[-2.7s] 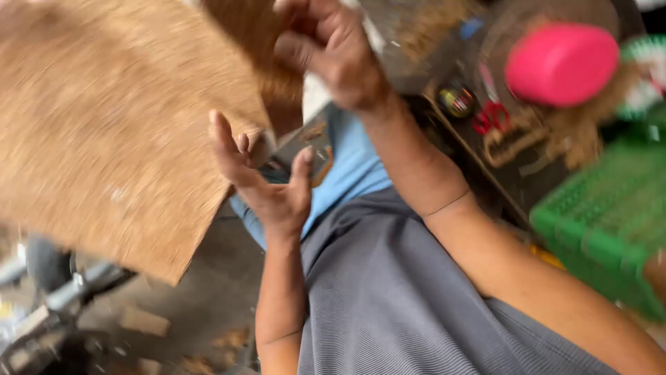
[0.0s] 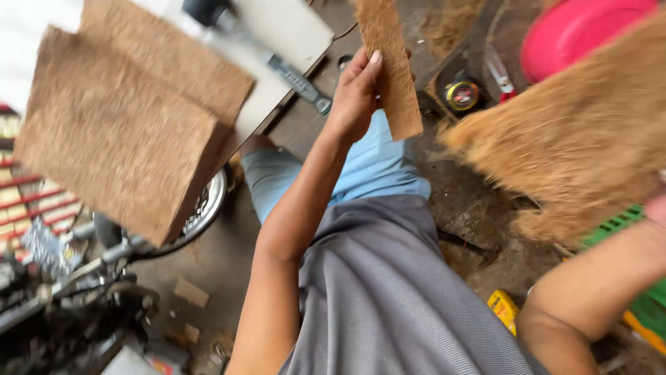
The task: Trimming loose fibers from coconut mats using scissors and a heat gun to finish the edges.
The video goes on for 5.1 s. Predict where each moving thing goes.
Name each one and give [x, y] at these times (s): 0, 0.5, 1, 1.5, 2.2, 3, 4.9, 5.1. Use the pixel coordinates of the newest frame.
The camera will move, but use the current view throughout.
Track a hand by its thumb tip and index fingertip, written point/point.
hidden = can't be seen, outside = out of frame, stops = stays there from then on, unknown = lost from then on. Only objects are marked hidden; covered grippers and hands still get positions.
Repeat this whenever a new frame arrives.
narrow coconut fiber template strip: [389, 63] [264, 148] [284, 194] [279, 181] [231, 194] [236, 169] [330, 122] [234, 155]
frayed coconut fiber mat piece: [567, 130] [401, 162] [346, 170] [350, 175] [200, 139] [157, 120] [192, 147] [166, 188]
left hand: [381, 55]/[395, 56] [263, 138]/[263, 144] [291, 182]/[282, 192] [271, 176]/[281, 177] [208, 179]/[209, 174] [234, 166]/[234, 159] [124, 133]/[117, 145] [139, 179]/[136, 159]
right hand: outside/[665, 135] [438, 118]/[413, 111] [371, 122]/[350, 119] [366, 145]/[362, 137] [246, 102]/[243, 91] [215, 152]/[213, 138] [314, 91]/[312, 83] [219, 146]/[212, 122]

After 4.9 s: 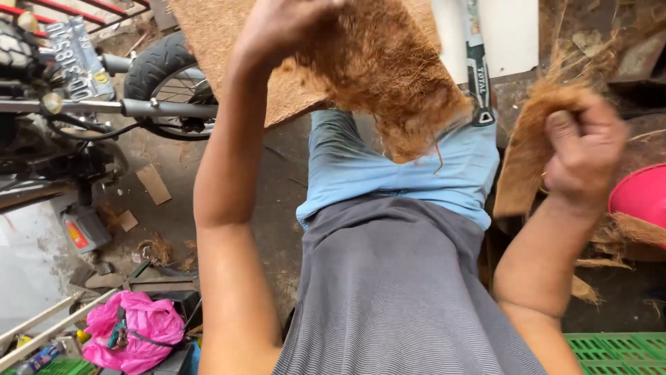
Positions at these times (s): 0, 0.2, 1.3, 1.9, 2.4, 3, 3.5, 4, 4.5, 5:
narrow coconut fiber template strip: [528, 141] [446, 113] [353, 91] [357, 111] [313, 109] [316, 106] [320, 117] [327, 122] [330, 121] [336, 125]
frayed coconut fiber mat piece: [385, 73] [358, 98] [348, 132] [330, 146] [345, 134] [351, 97] [344, 116] [356, 127] [363, 128] [368, 132]
left hand: [334, 11]/[314, 17] [334, 70]/[346, 49] [330, 109]/[337, 111] [307, 109]/[309, 90] [262, 129]/[229, 86] [317, 108]/[305, 101] [344, 134]/[338, 121] [344, 130]/[338, 115] [339, 130]/[346, 119] [337, 127]/[350, 125]
right hand: [541, 105]/[544, 97] [438, 95]/[460, 71] [352, 88]/[354, 68] [356, 102]/[357, 75] [350, 94]/[340, 79] [353, 72]/[380, 26] [340, 105]/[334, 83] [316, 85]/[318, 81] [320, 80]/[326, 77] unknown

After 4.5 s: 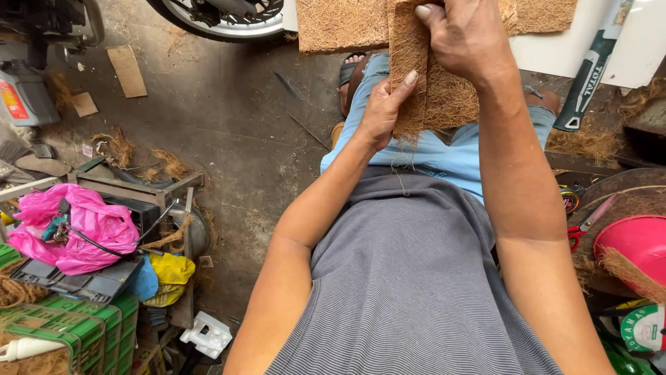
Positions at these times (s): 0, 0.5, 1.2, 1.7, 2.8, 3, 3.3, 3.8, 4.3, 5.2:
narrow coconut fiber template strip: [408, 63] [412, 69] [517, 98] [549, 115] [405, 24] [413, 36] [418, 42] [418, 44] [426, 45] [427, 63]
frayed coconut fiber mat piece: [450, 83] [450, 91] [561, 118] [599, 137] [462, 16] [467, 25] [474, 31] [473, 35] [486, 45] [492, 56]
red-handled scissors: [585, 226] [585, 226] [565, 226] [571, 225] [447, 158] [439, 150] [437, 136] [436, 138] [442, 136] [447, 142]
left hand: [414, 77]/[421, 68] [416, 73]/[424, 76] [515, 124]/[495, 135] [530, 112]/[523, 132] outside [387, 8]/[393, 9] [420, 25]/[398, 49] [422, 28]/[402, 42] [431, 46]/[422, 38] [431, 23]/[388, 2]

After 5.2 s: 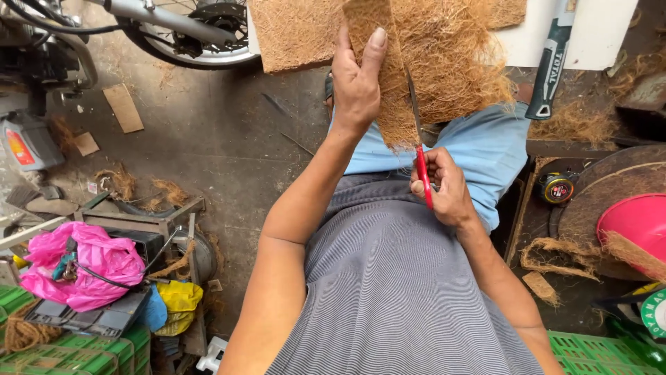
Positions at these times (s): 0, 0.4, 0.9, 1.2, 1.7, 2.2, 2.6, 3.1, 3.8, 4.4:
narrow coconut fiber template strip: [385, 71] [391, 74] [396, 80] [411, 80] [403, 91] [412, 100] [415, 108] [419, 112] [422, 119] [433, 127]
frayed coconut fiber mat piece: [445, 57] [452, 63] [459, 65] [467, 55] [462, 59] [471, 60] [471, 58] [479, 58] [488, 50] [494, 43]
red-handled scissors: [419, 144] [424, 144] [424, 146] [434, 140] [428, 145] [434, 144] [432, 141] [436, 145] [437, 135] [447, 139]
left hand: [378, 34]/[342, 17] [388, 42]/[350, 26] [394, 50]/[361, 29] [409, 53]/[370, 27] [400, 40]/[365, 16] [411, 45]/[371, 20] [419, 51]/[379, 24] [424, 60]/[391, 29] [423, 71]/[421, 43] [436, 54]/[429, 26]
right hand: [411, 181]/[419, 168] [417, 187]/[424, 167] [414, 188]/[426, 170] [419, 182]/[431, 165] [410, 186]/[426, 169] [416, 187]/[431, 167] [415, 187]/[428, 166] [411, 187]/[434, 174] [416, 183]/[433, 157] [426, 188]/[443, 164]

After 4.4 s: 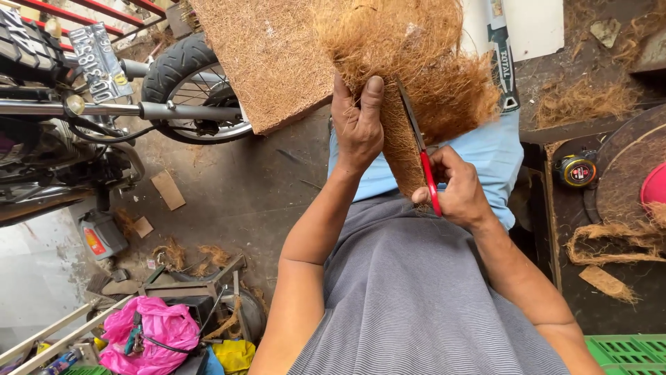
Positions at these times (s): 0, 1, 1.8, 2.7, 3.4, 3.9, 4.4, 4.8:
narrow coconut fiber template strip: [395, 141] [397, 144] [399, 154] [400, 152] [398, 154] [391, 151] [378, 154] [390, 169]
frayed coconut fiber mat piece: [421, 60] [422, 46] [444, 19] [428, 4] [429, 6] [421, 10] [408, 19] [437, 20]
red-handled scissors: [420, 148] [425, 151] [423, 154] [416, 141] [408, 116] [403, 98] [454, 28] outside
left hand: [375, 83]/[366, 62] [381, 72]/[380, 51] [387, 81]/[377, 53] [381, 82]/[373, 56] [379, 80]/[373, 54] [375, 71]/[369, 48] [360, 74]/[357, 54] [411, 101]/[420, 76]
right hand: [411, 196]/[427, 171] [417, 200]/[430, 175] [405, 199]/[418, 171] [407, 188]/[417, 163] [395, 160]/[411, 143] [395, 138]/[403, 130] [415, 63]/[443, 58] [436, 53]/[461, 26]

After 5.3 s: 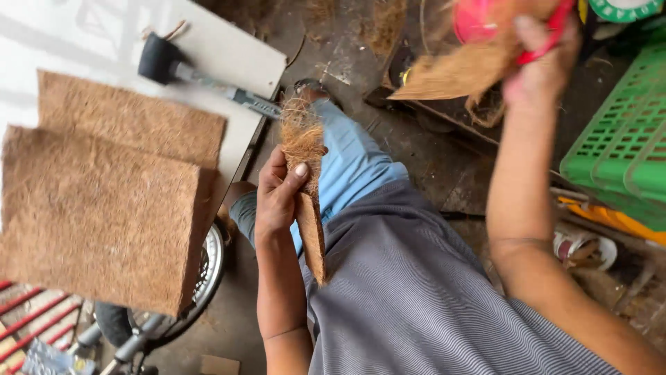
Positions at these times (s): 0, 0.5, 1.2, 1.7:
narrow coconut fiber template strip: [309, 221] [364, 187] [375, 168] [330, 197]
frayed coconut fiber mat piece: [468, 65] [587, 81] [543, 113] [543, 113]
red-handled scissors: [552, 29] [624, 62] [536, 103] [536, 103]
coconut fiber strip with tufted end: [304, 156] [348, 104] [334, 102] [304, 136]
left hand: [302, 167]/[306, 148] [349, 107]/[351, 95] [327, 91]/[335, 80] [283, 117]/[307, 102]
right hand: [516, 28]/outside [602, 68]/[628, 71] [478, 91]/[481, 79] [330, 151]/[326, 151]

